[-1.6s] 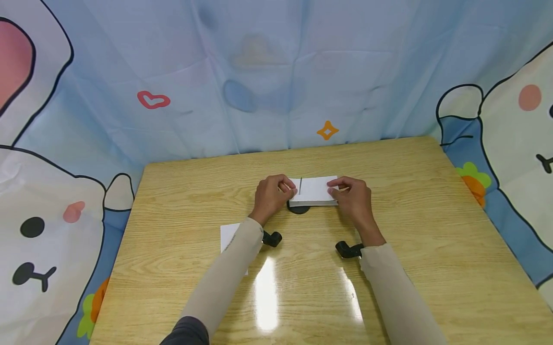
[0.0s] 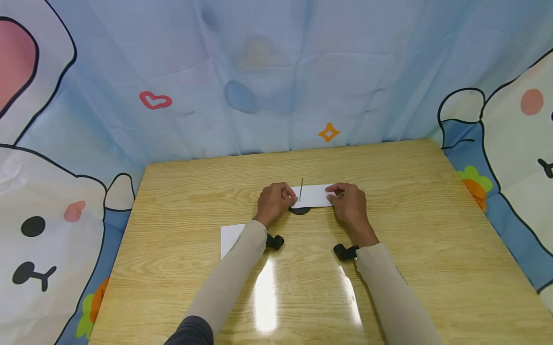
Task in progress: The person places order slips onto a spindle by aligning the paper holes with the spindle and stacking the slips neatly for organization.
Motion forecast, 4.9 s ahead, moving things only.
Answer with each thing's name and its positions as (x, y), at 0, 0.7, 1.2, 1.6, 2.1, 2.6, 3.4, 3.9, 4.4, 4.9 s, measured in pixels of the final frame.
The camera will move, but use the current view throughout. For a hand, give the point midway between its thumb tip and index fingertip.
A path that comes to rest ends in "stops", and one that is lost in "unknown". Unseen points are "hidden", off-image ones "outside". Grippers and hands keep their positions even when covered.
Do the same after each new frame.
left hand: (310, 197) (310, 196) (310, 198) (306, 195) (300, 196) (291, 204) (269, 213) (263, 219) (261, 222) (260, 225)
right hand: (342, 192) (343, 192) (343, 192) (347, 187) (339, 190) (330, 197) (301, 215) (286, 224) (272, 235) (258, 251)

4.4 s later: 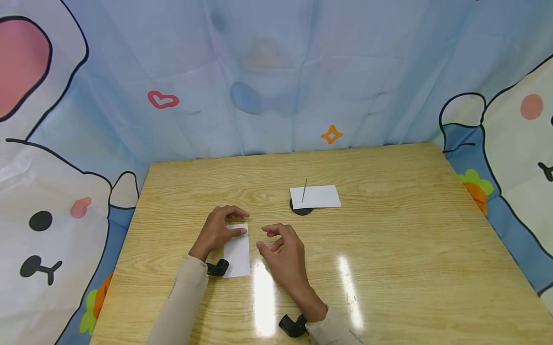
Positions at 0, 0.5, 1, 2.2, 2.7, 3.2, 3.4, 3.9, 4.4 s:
white paper order slip: (237, 251) (237, 251) (237, 248) (238, 247) (240, 245) (245, 242) (250, 240) (261, 234) (276, 225)
right hand: (276, 235) (261, 250) (260, 251) (262, 251) (260, 256) (267, 257) (273, 252) (289, 235) (304, 224)

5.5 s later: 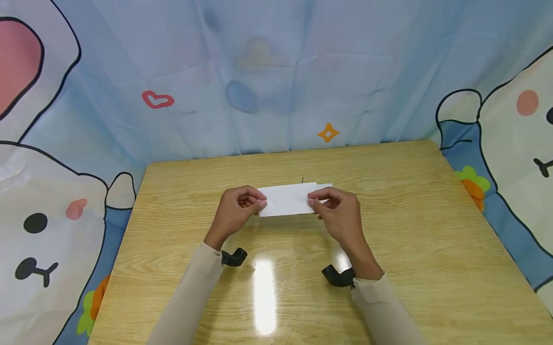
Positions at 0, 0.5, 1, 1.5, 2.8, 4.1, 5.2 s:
white paper order slip: (287, 199) (294, 191) (300, 184) (307, 175) (318, 169) (319, 175) (314, 186)
left hand: (282, 201) (288, 193) (294, 186) (300, 178) (312, 171) (315, 177) (311, 187)
right hand: (322, 198) (329, 190) (336, 182) (342, 174) (351, 167) (351, 174) (345, 185)

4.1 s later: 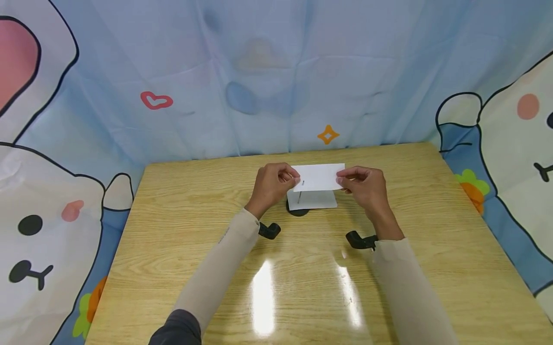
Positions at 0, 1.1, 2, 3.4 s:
white paper order slip: (318, 177) (313, 188) (311, 196) (310, 198)
left hand: (314, 179) (310, 189) (309, 196) (306, 198)
right hand: (351, 177) (344, 187) (342, 194) (344, 196)

